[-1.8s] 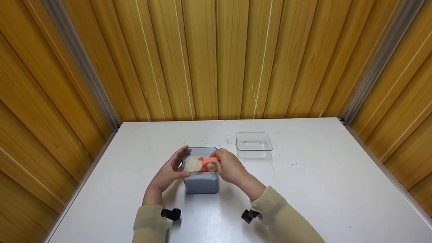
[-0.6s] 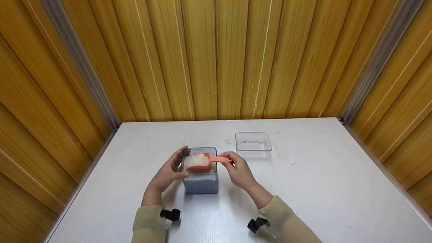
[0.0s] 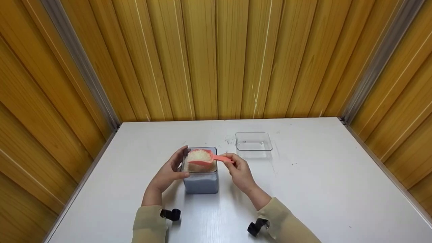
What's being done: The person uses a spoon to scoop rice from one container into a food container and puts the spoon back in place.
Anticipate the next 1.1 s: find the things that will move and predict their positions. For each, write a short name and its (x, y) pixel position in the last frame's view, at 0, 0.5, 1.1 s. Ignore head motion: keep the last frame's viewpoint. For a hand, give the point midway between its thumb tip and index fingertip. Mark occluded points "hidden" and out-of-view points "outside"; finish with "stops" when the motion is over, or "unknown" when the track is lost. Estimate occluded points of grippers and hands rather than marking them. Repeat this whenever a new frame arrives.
coral pink plastic scoop: (210, 157) (211, 156) (222, 146)
right hand: (225, 161) (226, 159) (239, 151)

